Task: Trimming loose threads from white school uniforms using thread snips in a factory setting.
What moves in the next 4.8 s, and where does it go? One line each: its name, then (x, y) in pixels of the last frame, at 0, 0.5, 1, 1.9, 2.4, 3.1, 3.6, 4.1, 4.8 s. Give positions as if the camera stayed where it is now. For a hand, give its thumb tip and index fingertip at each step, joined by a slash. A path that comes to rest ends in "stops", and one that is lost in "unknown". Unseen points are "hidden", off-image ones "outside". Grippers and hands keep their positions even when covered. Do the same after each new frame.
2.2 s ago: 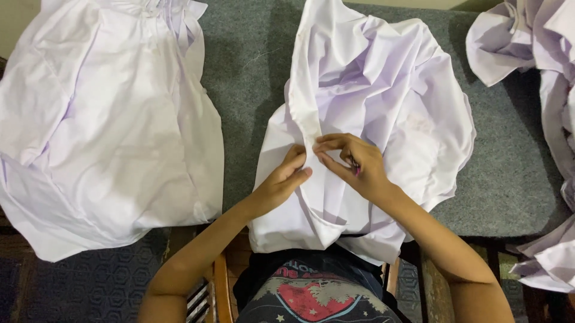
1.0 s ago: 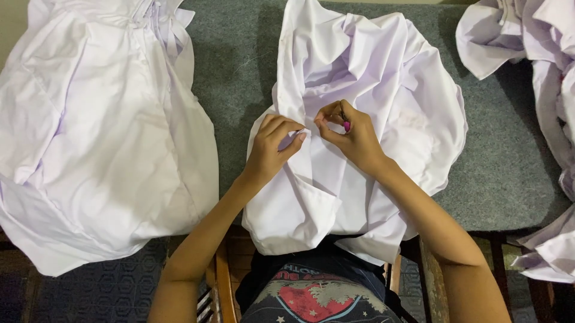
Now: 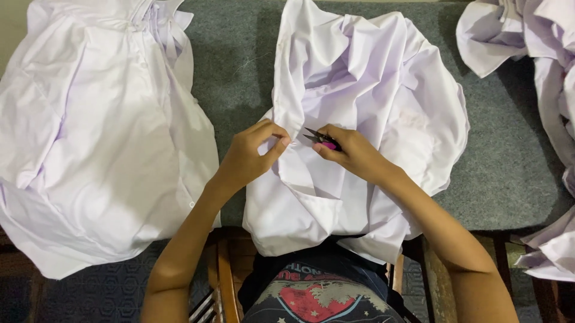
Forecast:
pink and black thread snips: (325, 141) (316, 143) (308, 145) (310, 147) (305, 146) (330, 157) (359, 180) (326, 225) (355, 180)
left hand: (287, 140)/(288, 140) (286, 138)/(287, 139) (287, 138)/(287, 140) (289, 141)/(285, 145) (280, 138)/(276, 143) (268, 147)/(267, 154) (257, 96)/(266, 91) (266, 71)/(275, 58) (223, 90)/(211, 75)
right hand: (314, 148)/(318, 141) (306, 152)/(309, 143) (301, 151)/(302, 145) (300, 152)/(304, 144) (297, 151)/(302, 143) (313, 179)/(324, 160) (327, 195)/(351, 182) (316, 195)/(329, 207) (338, 186)/(353, 180)

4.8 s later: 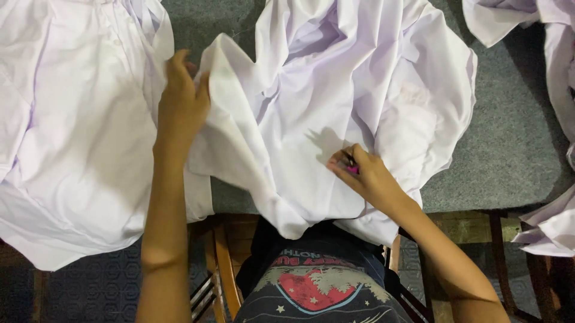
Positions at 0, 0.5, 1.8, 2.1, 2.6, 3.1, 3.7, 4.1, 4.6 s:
white uniform shirt: (352, 108) (353, 103) (364, 84) (360, 82) (363, 83) (363, 85) (357, 70) (359, 77) (356, 80)
pink and black thread snips: (350, 164) (360, 144) (413, 81) (303, 154) (323, 127) (326, 118) (395, 137) (354, 169) (374, 169)
left hand: (204, 70)/(190, 53) (251, 134)/(254, 118) (263, 142)/(265, 127) (270, 152)/(272, 147) (277, 137)/(283, 137) (281, 138)/(286, 139) (227, 116)/(229, 111) (312, 140)/(321, 105) (235, 100)/(227, 112)
right hand: (332, 171)/(348, 164) (336, 148)/(351, 139) (382, 61)/(391, 76) (292, 167)/(298, 148) (297, 147)/(314, 133) (292, 134)/(311, 127) (361, 140)/(389, 135) (333, 183)/(348, 165) (352, 169)/(371, 169)

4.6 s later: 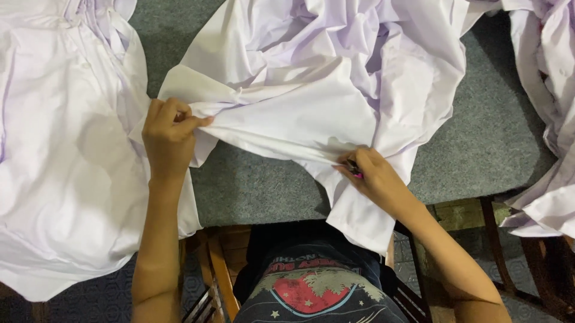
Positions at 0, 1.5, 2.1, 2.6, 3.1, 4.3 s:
pink and black thread snips: (354, 170) (341, 171) (347, 162) (328, 180) (326, 179) (319, 177)
left hand: (210, 113)/(202, 126) (314, 179)/(311, 169) (303, 171)/(305, 169) (303, 172)/(298, 170) stops
right hand: (333, 171)/(351, 170) (314, 172)/(338, 172) (330, 168)/(344, 160) (323, 189)/(327, 173) (322, 184)/(327, 174) (317, 179)/(323, 174)

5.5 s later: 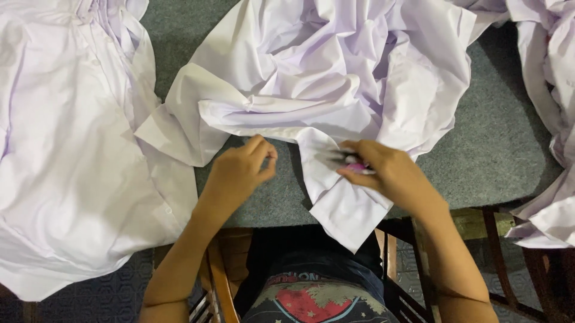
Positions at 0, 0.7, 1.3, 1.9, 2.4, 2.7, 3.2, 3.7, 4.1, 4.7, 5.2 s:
pink and black thread snips: (352, 162) (428, 148) (471, 127) (455, 133) (452, 138) (428, 149) (379, 202) (379, 214) (408, 175) (362, 207) (373, 209)
left hand: (274, 158)/(267, 161) (310, 152)/(304, 151) (204, 62)/(200, 52) (235, 87)/(187, 67) (358, 198)/(353, 184) (316, 203)/(310, 199) (339, 208)/(339, 185) (321, 180)/(318, 191) (301, 180)/(299, 191) (311, 192)/(311, 196) (302, 194)/(303, 196)
right hand: (337, 174)/(341, 154) (393, 157)/(417, 158) (435, 118)/(468, 124) (416, 133)/(442, 136) (413, 133)/(440, 140) (390, 153)/(414, 153) (354, 195)/(374, 197) (368, 194)/(373, 201) (397, 170)/(393, 152) (355, 186)/(350, 179) (365, 184)/(379, 194)

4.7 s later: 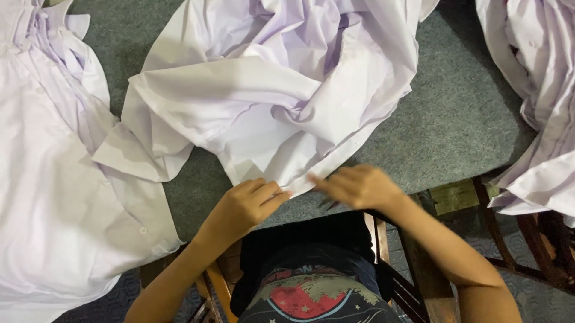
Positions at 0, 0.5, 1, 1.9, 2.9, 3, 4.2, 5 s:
pink and black thread snips: (333, 202) (345, 202) (333, 202) (354, 180) (357, 170) (356, 171) (334, 190) (330, 188)
left hand: (280, 194)/(281, 198) (272, 196)/(274, 199) (271, 198)/(274, 199) (310, 199)/(307, 191) (320, 183)/(316, 180) (320, 188)/(318, 180) (322, 184)/(314, 183) (322, 182)/(311, 183)
right hand: (324, 181)/(318, 176) (335, 178)/(350, 186) (318, 185)/(313, 179) (344, 177)/(332, 164) (345, 180)/(353, 161) (347, 179)/(352, 160) (332, 197)/(331, 186) (327, 195)/(327, 186)

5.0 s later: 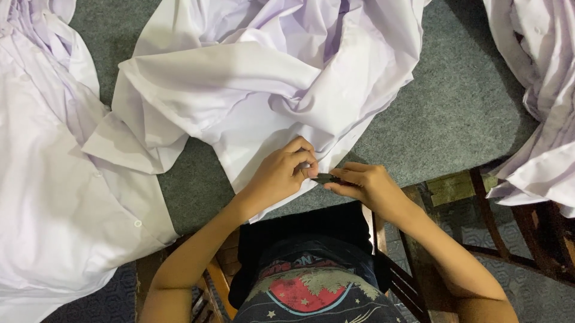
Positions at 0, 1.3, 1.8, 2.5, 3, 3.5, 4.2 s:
white uniform shirt: (271, 77) (270, 78) (260, 83) (252, 89) (251, 91) (249, 92) (245, 92)
pink and black thread snips: (329, 179) (402, 109) (416, 97) (388, 139) (380, 144) (409, 112) (396, 132)
left hand: (320, 172)/(309, 173) (295, 182)/(302, 178) (234, 214)/(259, 207) (266, 199)/(268, 185) (338, 161)/(325, 139) (317, 170)/(317, 153) (264, 168)/(275, 149)
right hand: (325, 185)/(326, 176) (368, 118)/(390, 120) (376, 100)/(404, 105) (342, 149)/(375, 147) (338, 151)/(370, 149) (355, 122)/(392, 121) (355, 140)/(386, 140)

